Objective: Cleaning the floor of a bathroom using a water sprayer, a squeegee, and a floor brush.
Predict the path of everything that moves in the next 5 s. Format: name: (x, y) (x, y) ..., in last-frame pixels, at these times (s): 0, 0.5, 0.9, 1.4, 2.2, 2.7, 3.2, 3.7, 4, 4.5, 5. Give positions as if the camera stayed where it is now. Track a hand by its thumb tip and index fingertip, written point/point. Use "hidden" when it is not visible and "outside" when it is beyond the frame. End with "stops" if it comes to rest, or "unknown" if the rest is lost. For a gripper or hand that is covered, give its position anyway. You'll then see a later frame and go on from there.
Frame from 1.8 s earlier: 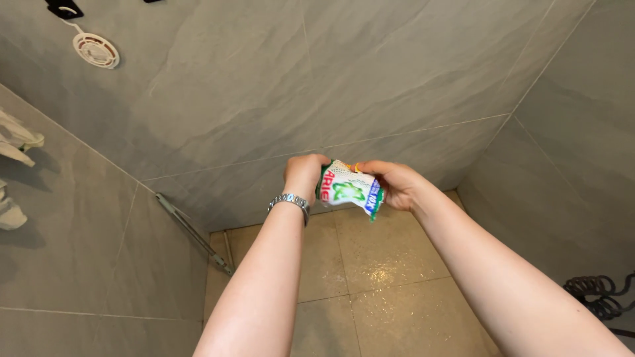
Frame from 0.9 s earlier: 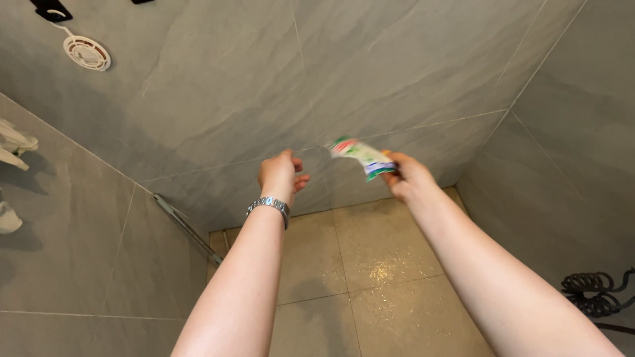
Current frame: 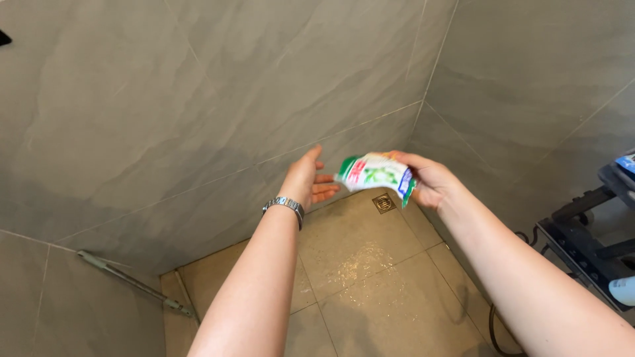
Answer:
white and green Ariel detergent packet: (376, 176) (333, 201) (278, 200) (251, 183) (259, 160) (260, 147) (291, 148) (392, 171) (446, 196) outside hidden
left hand: (315, 149)/(323, 165) (310, 175)/(313, 177) (259, 170)/(258, 174) (225, 166)/(233, 170) (254, 181)/(255, 174) (261, 170)/(256, 168) (286, 166)/(283, 164) (376, 182)/(377, 176) (418, 201)/(422, 198) (607, 353)/(604, 345) unknown
right hand: (400, 152)/(389, 152) (336, 176)/(330, 180) (341, 173)/(333, 168) (248, 193)/(252, 163) (254, 189)/(268, 157) (264, 174)/(270, 160) (289, 177)/(296, 162) (391, 199)/(394, 192) (434, 226)/(450, 221) outside unknown

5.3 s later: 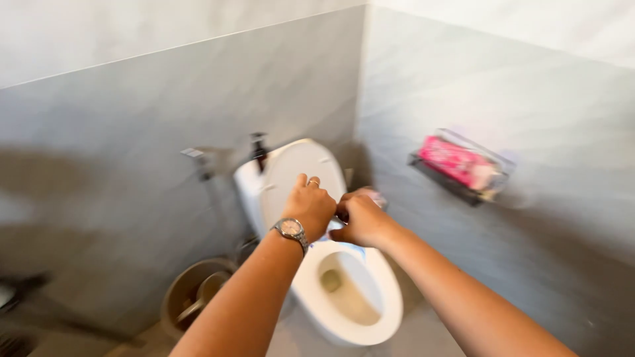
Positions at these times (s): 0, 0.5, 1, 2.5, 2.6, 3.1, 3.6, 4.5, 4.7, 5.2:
white and green Ariel detergent packet: (279, 234) (471, 158) (478, 90) (430, 136) (429, 136) (430, 139) (430, 142) (422, 130) stops
pink paper towel pack: (457, 164) (457, 164) (457, 164) (463, 154) (463, 154) (465, 145) (466, 138) (438, 101) stops
small yellow wrapper scrap: hidden hidden hidden hidden hidden (422, 176) (408, 165) (385, 146) hidden hidden
left hand: (319, 220)/(315, 216) (431, 163)/(425, 156) (419, 161)/(416, 154) (467, 193)/(466, 182) (459, 186)/(459, 178) (449, 184)/(449, 180) (447, 189)/(447, 185) (380, 149)/(379, 149) (359, 155)/(358, 155) (355, 162)/(354, 162)
right hand: (331, 234)/(339, 222) (476, 172)/(477, 162) (489, 104)/(493, 99) (429, 154)/(426, 152) (431, 154)/(427, 153) (430, 168)/(431, 166) (424, 164)/(424, 165) (384, 148)/(380, 147) (377, 158)/(371, 154) (370, 156)/(367, 150)

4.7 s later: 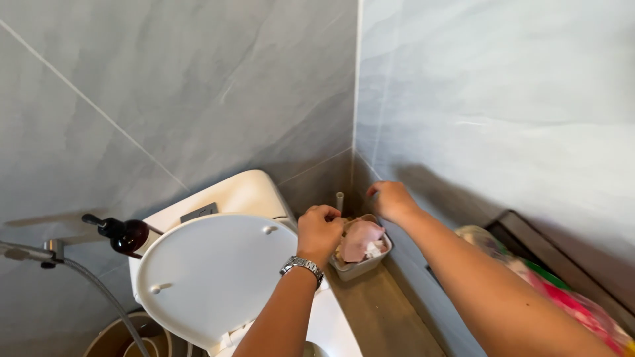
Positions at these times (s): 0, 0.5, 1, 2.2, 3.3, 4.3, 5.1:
left hand: (338, 217)/(338, 213) (334, 223)/(333, 220) (324, 229)/(323, 226) unknown
right hand: (380, 207)/(371, 194) (371, 193)/(368, 178) (368, 186)/(365, 178) outside unknown

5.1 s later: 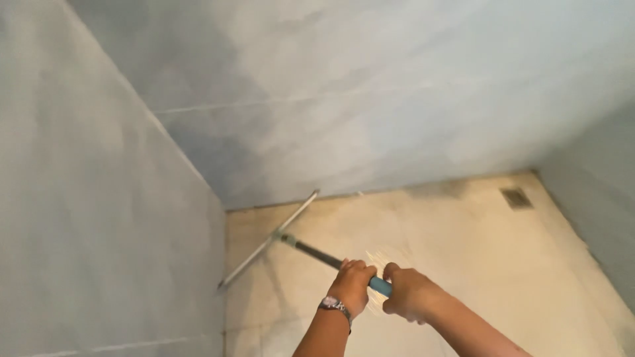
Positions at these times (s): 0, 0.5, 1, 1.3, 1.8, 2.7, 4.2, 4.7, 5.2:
floor squeegee with light blue handle: (322, 257) (455, 296) (477, 298) (471, 255) (484, 267) (513, 295) (520, 286) (500, 309) (482, 297)
left hand: (358, 282)/(372, 275) (474, 348)/(472, 323) (494, 331)/(498, 327) (486, 315)/(483, 280) (507, 317)/(505, 288) (539, 349)/(529, 321) (544, 280)/(547, 281) (505, 288)/(509, 296) (494, 295)/(473, 282)
right hand: (390, 297)/(386, 273) (488, 353)/(478, 328) (515, 345)/(507, 337) (495, 300)/(487, 282) (508, 306)/(500, 293) (554, 351)/(539, 320) outside/(629, 336) (544, 340)/(545, 355) (511, 317)/(503, 328)

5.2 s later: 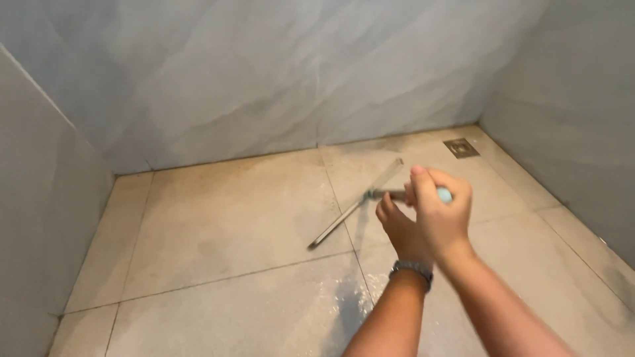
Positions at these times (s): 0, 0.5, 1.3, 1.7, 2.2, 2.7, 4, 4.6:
floor squeegee with light blue handle: (393, 195) (352, 204) (361, 196) (373, 179) (365, 186) (362, 205) (307, 145) (333, 158)
left hand: (417, 203)/(390, 196) (389, 198)/(381, 193) (371, 190)/(370, 196) (383, 183)/(374, 191) (385, 183)/(368, 195) (384, 199)/(381, 196) (329, 222)/(326, 216) (359, 183)/(342, 149)
right hand: (410, 171)/(406, 198) (411, 155)/(404, 189) (384, 151)/(379, 181) (387, 118)/(388, 155) (382, 100)/(379, 135) (371, 184)/(383, 206) (300, 107)/(306, 120) (337, 142)/(348, 156)

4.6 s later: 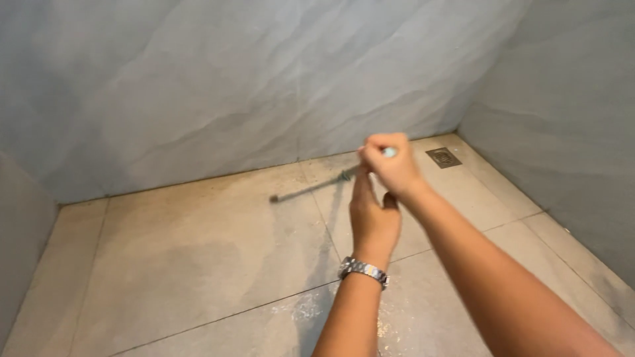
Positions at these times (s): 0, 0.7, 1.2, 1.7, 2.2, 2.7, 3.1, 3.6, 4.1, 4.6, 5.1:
floor squeegee with light blue handle: (357, 170) (393, 167) (441, 172) (473, 186) (460, 216) (414, 234) (376, 211) (275, 202) (158, 197) (163, 199) (140, 208)
left hand: (388, 196)/(366, 160) (416, 204)/(397, 168) (435, 209)/(428, 170) (474, 214)/(473, 174) (476, 209)/(473, 196) (445, 212)/(442, 213) (403, 214)/(401, 205) (291, 252)/(269, 225) (211, 259)/(202, 238) (177, 264)/(174, 240) (184, 267)/(185, 257)
right hand: (361, 151)/(375, 167) (407, 147)/(415, 163) (459, 148)/(471, 165) (481, 160)/(491, 177) (476, 178)/(484, 201) (458, 190)/(478, 217) (413, 201)/(414, 216) (284, 165)/(291, 186) (164, 174)/(174, 192) (129, 169)/(140, 184) (141, 178)/(144, 199)

